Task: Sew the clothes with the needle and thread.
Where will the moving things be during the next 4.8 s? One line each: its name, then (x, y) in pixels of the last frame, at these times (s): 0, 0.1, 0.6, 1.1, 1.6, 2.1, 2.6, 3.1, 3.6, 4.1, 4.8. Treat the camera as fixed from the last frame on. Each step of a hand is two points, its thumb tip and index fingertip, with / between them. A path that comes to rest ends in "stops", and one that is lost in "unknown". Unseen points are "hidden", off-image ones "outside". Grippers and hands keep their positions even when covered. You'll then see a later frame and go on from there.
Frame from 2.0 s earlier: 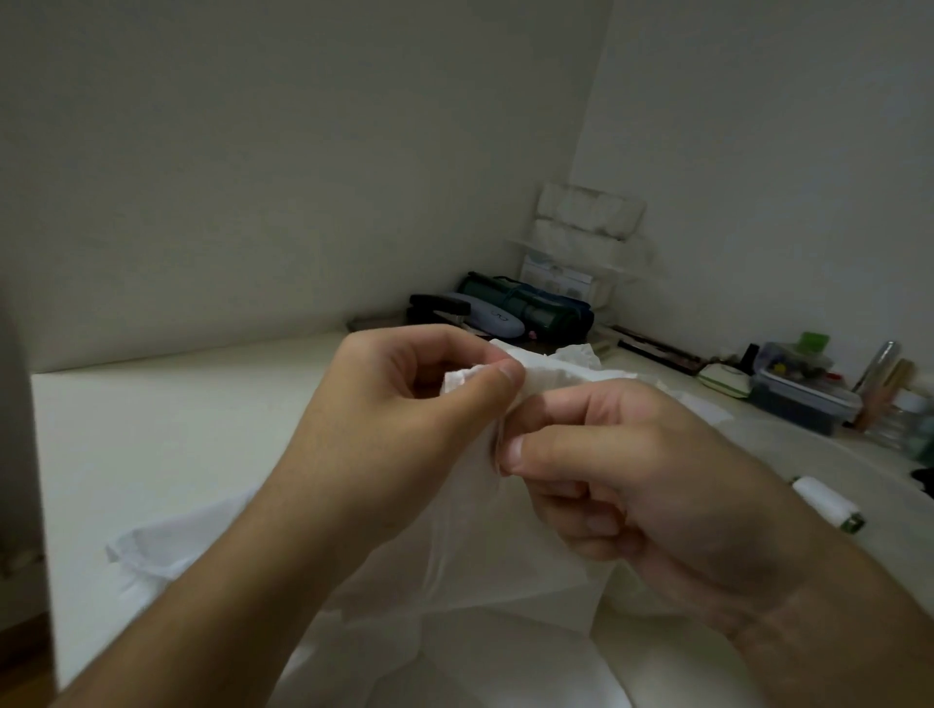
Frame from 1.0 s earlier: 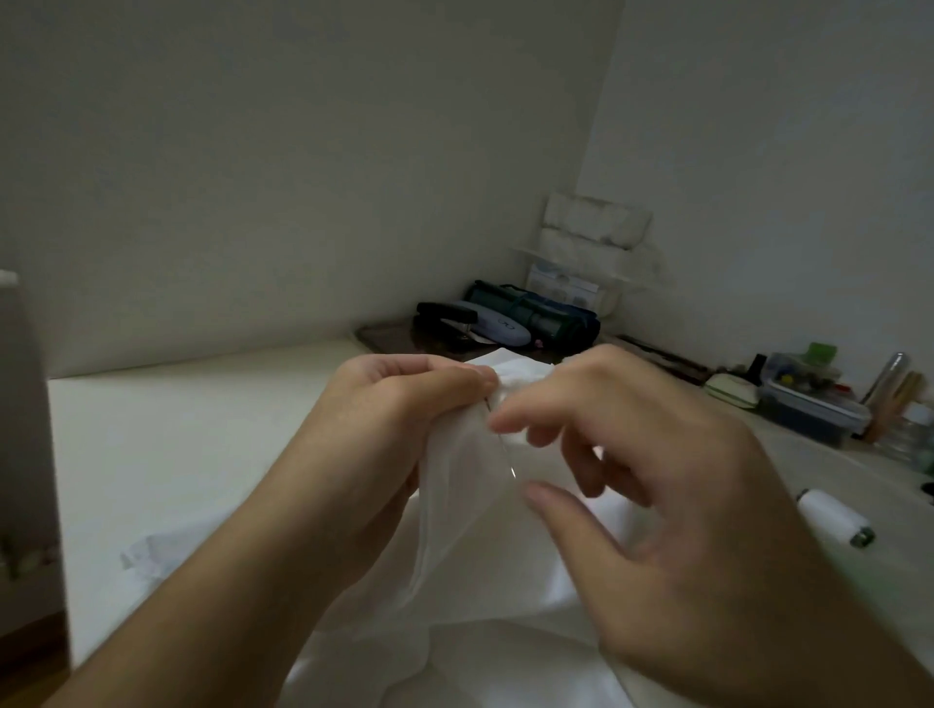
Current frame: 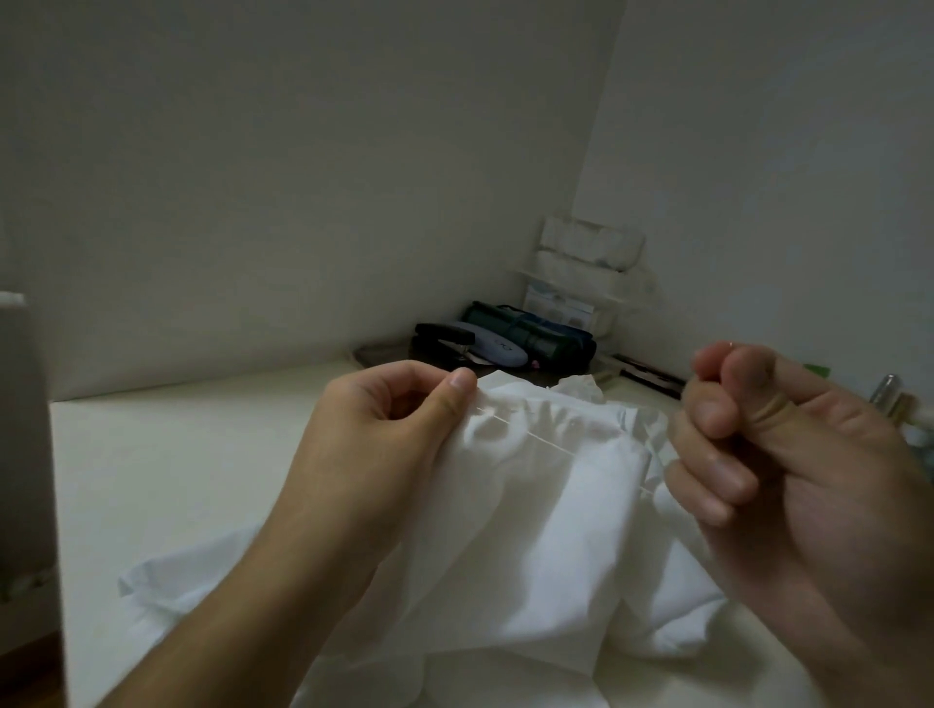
white garment: (496, 555) (496, 557) (521, 547) (522, 539) (529, 528) (532, 528) (529, 528) (524, 534) (518, 531) (505, 521) (521, 485)
threaded sewing needle: (728, 346) (698, 347) (599, 350) (546, 352) (523, 386) (545, 384) (524, 402) hidden hidden hidden (469, 342)
left hand: (470, 370)/(485, 401) (467, 368)/(485, 401) (538, 416)/(534, 421) (534, 445)/(521, 434) (510, 423)/(504, 422) (503, 414)/(502, 406) (501, 411)/(502, 404) (506, 411)/(514, 399) (500, 399)/(526, 397) (504, 400)/(513, 394) (525, 372)/(493, 357)
right hand: (726, 364)/(698, 378) (742, 376)/(705, 387) (728, 161)/(707, 182) (551, 318)/(533, 312) (533, 380)/(534, 377) (564, 393)/(562, 392) (548, 407)/(544, 412) (542, 407)/(539, 417) (531, 406)/(531, 413) (519, 386)/(539, 383) (503, 364)/(500, 382)

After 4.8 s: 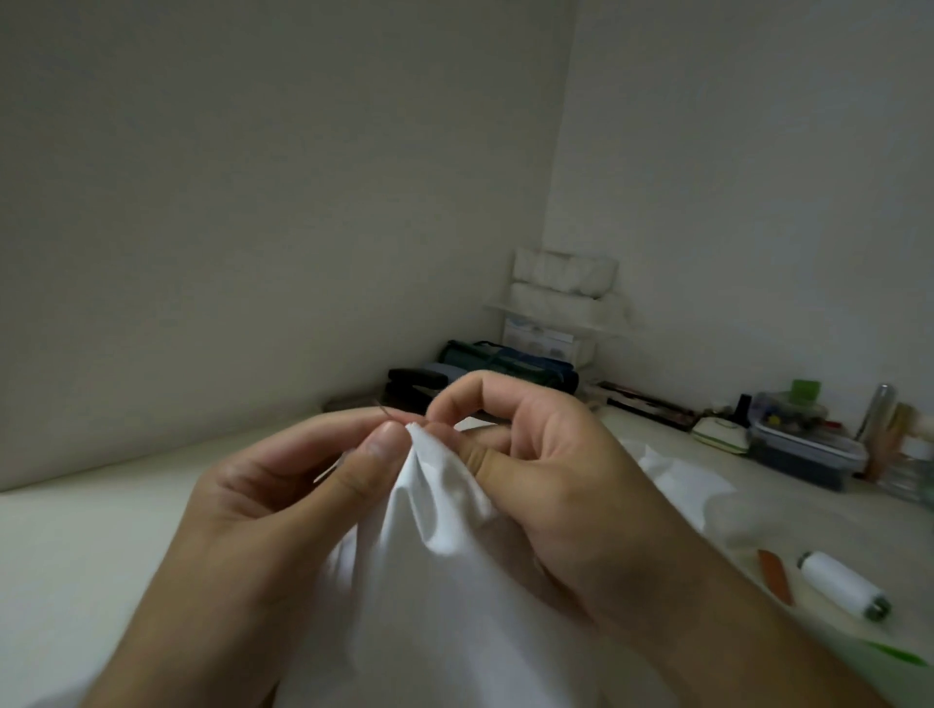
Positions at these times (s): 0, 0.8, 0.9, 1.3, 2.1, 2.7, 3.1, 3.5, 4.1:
white garment: (445, 591) (436, 616) (435, 620) (444, 622) (455, 631) (458, 634) (463, 653) (464, 659) (454, 645)
threaded sewing needle: (387, 415) (376, 411) (375, 413) (375, 417) (407, 419) (432, 454) (462, 495) (459, 482) (437, 472)
left hand: (421, 465)/(418, 428) (418, 477)/(412, 474) (414, 466)/(408, 471) (402, 459)/(413, 484) (409, 465)/(435, 487) (442, 506)/(461, 530) (469, 549)/(457, 573) (457, 533)/(440, 566) (429, 499)/(425, 541)
right hand: (425, 438)/(429, 456) (465, 490)/(451, 504) (472, 489)/(454, 505) (475, 488)/(457, 508) (490, 422)/(487, 448) (490, 432)/(471, 409) (466, 446)/(451, 434) (465, 458)/(443, 456) (466, 470)/(458, 468)

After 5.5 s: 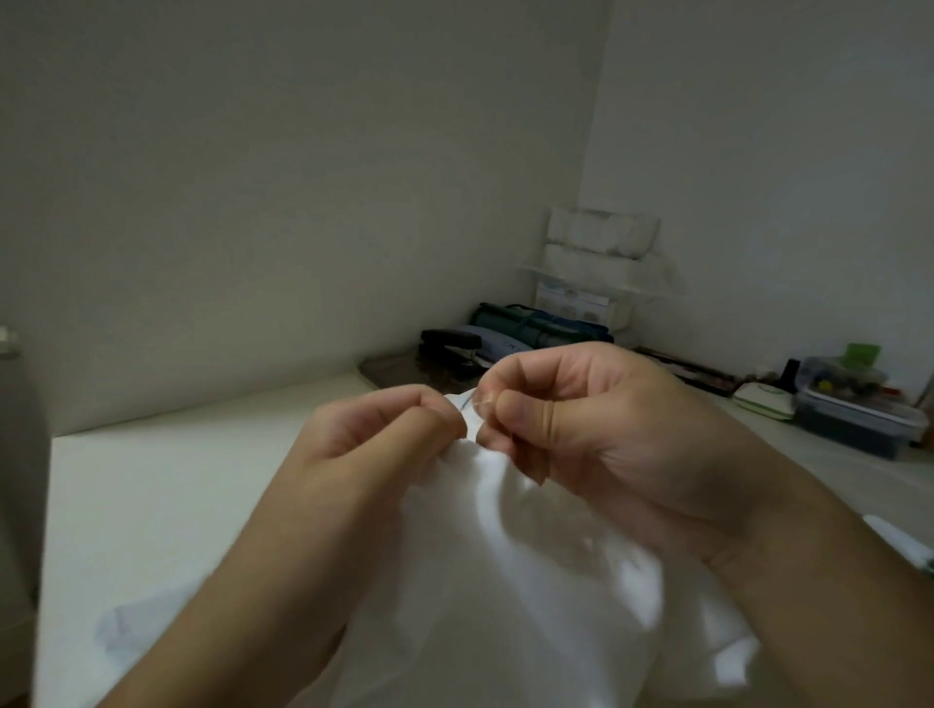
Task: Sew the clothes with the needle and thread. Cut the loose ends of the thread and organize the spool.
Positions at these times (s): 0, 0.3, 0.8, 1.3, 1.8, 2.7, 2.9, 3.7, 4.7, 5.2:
white garment: (504, 569) (497, 578) (501, 568) (493, 564) (503, 574) (523, 582) (523, 576) (526, 568) (521, 575) (547, 593)
threaded sewing needle: (466, 401) (482, 422) (475, 375) (464, 365) (477, 393) (577, 325) (601, 294) (657, 212) (622, 244) (577, 388)
left hand: (464, 428)/(464, 467) (474, 452)/(461, 506) (470, 417)/(485, 456) (468, 405)/(478, 406) (492, 423)/(497, 427) (531, 455)/(515, 440) (520, 466)/(511, 421) (484, 489)/(491, 461) (471, 527)/(482, 512) (573, 481)/(527, 489)
right hand: (489, 413)/(483, 422) (492, 407)/(480, 419) (487, 431)/(491, 429) (473, 445)/(459, 437) (488, 387)/(478, 397) (576, 299)/(572, 313) (589, 282)/(585, 303) (648, 223)/(645, 234) (628, 257)/(621, 270) (608, 389)/(591, 399)

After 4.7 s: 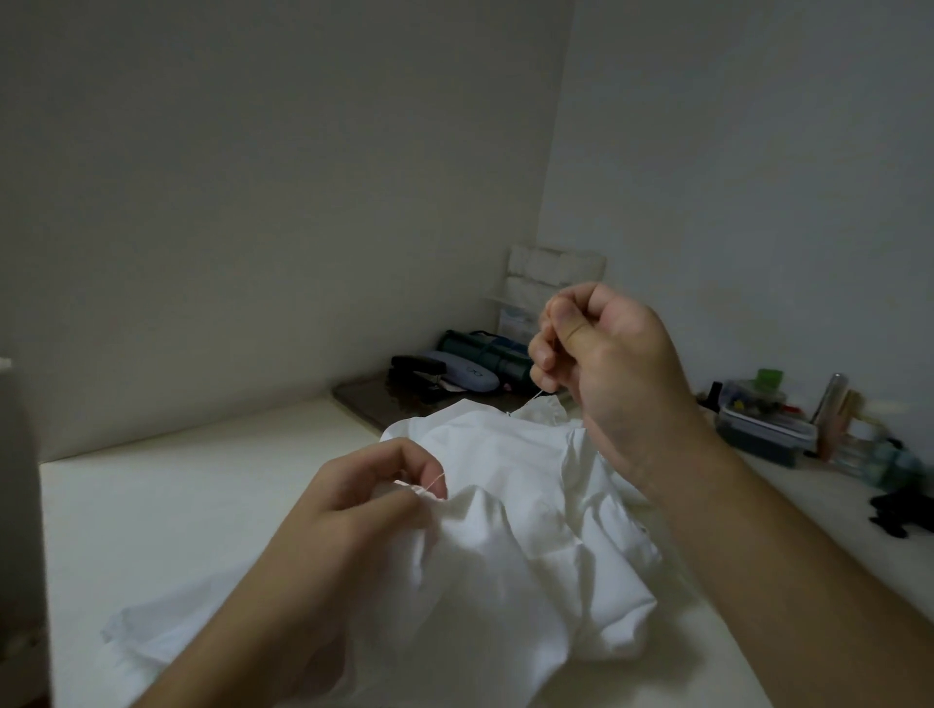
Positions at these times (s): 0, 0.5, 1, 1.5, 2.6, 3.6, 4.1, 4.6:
white garment: (467, 562) (490, 569) (568, 589) (611, 591) (473, 566) (444, 613) (438, 621) (439, 621)
threaded sewing needle: (552, 304) (523, 415) hidden hidden hidden hidden hidden hidden
green thread snips: hidden (827, 608) (827, 608) hidden (573, 442) (512, 509) (506, 509) (506, 505)
left hand: (430, 527)/(439, 515) (493, 487)/(473, 497) (555, 466)/(561, 465) (587, 467)/(589, 462) (472, 514)/(474, 436) (470, 543)/(479, 446) stops
right hand: (558, 312)/(551, 324) (548, 415)/(535, 424) (722, 469)/(704, 464) (785, 571)/(775, 585) (566, 444)/(547, 462) (515, 537)/(504, 527) stops

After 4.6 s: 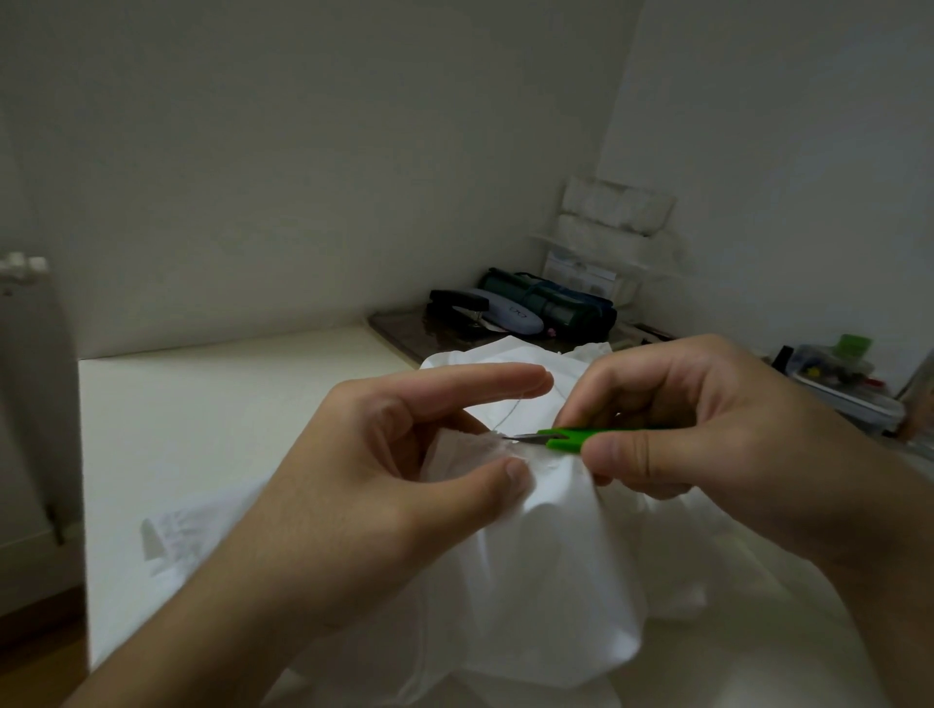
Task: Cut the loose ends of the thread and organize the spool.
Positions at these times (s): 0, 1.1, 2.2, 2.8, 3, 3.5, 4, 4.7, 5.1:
white garment: (504, 555) (495, 512) (583, 556) stops
threaded sewing needle: hidden (672, 421) (700, 435) (847, 411) (831, 420) (824, 422) (795, 427) (721, 472) (683, 408)
green thread snips: (566, 439) (693, 356) (805, 372) (802, 531) (797, 556) stops
white thread spool: (874, 523) (874, 523) (874, 523) (874, 523) (874, 523) (876, 547) (825, 390) (666, 390) (660, 352)
left hand: (527, 469)/(543, 370) (426, 413)/(457, 386) (633, 359)/(647, 395) (775, 363)/(790, 381) (763, 368)/(780, 382) (759, 361)/(770, 379) (743, 366)/(749, 381) (656, 397)/(663, 412) (680, 389)/(679, 394)
right hand: (584, 466)/(564, 455) (626, 385)/(633, 398) (794, 381)/(739, 410) (830, 528)/(865, 553) (896, 489)/(876, 498) (861, 521)/(883, 499) (797, 387)/(794, 359) (743, 364)/(724, 327) (662, 423)/(693, 403)

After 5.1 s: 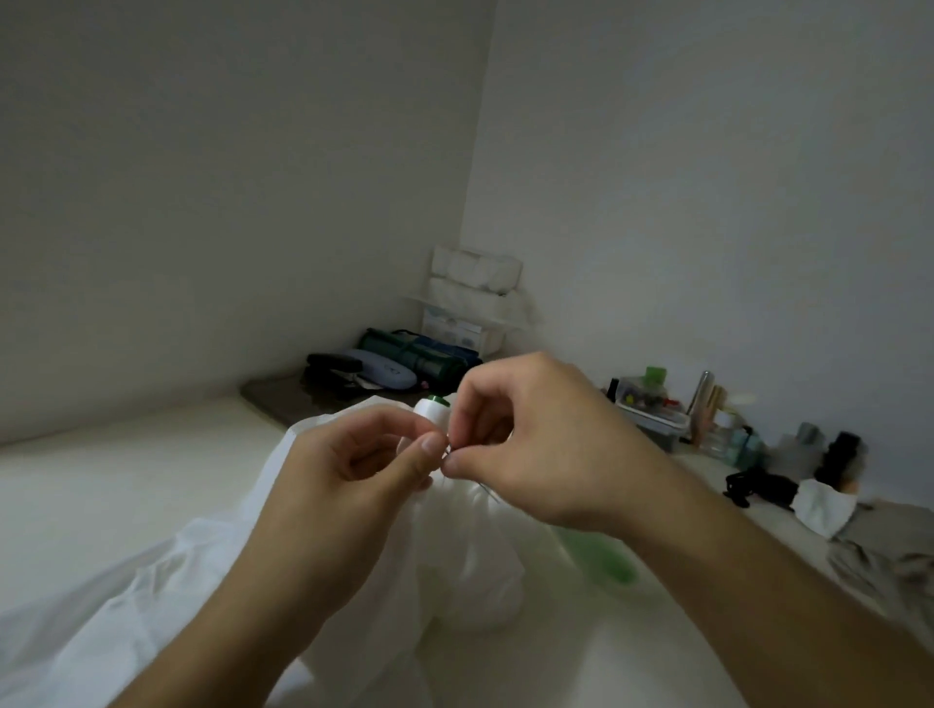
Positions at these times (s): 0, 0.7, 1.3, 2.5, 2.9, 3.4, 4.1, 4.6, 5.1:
threaded sewing needle: (451, 455) (512, 418) (495, 385) (469, 378) (468, 384) (450, 392) (448, 385) (447, 391) (415, 372)
white thread spool: (430, 416) (419, 428) (425, 420) (427, 431) (428, 435) (420, 427) (418, 427) (420, 430) (401, 419)
left hand: (441, 443)/(449, 445) (406, 435)/(399, 450) (401, 428)/(436, 411) (444, 458)/(437, 412) (448, 460)/(437, 414) (433, 447)/(430, 408) (431, 442)/(434, 412) (430, 443)/(437, 417) (403, 426)/(420, 405)
right hand: (442, 468)/(458, 450) (520, 366)/(523, 376) (506, 325)/(507, 352) (475, 312)/(491, 345) (464, 328)/(483, 357) (440, 345)/(451, 375) (461, 361)/(456, 368) (459, 376)/(454, 383) (482, 409)/(473, 393)

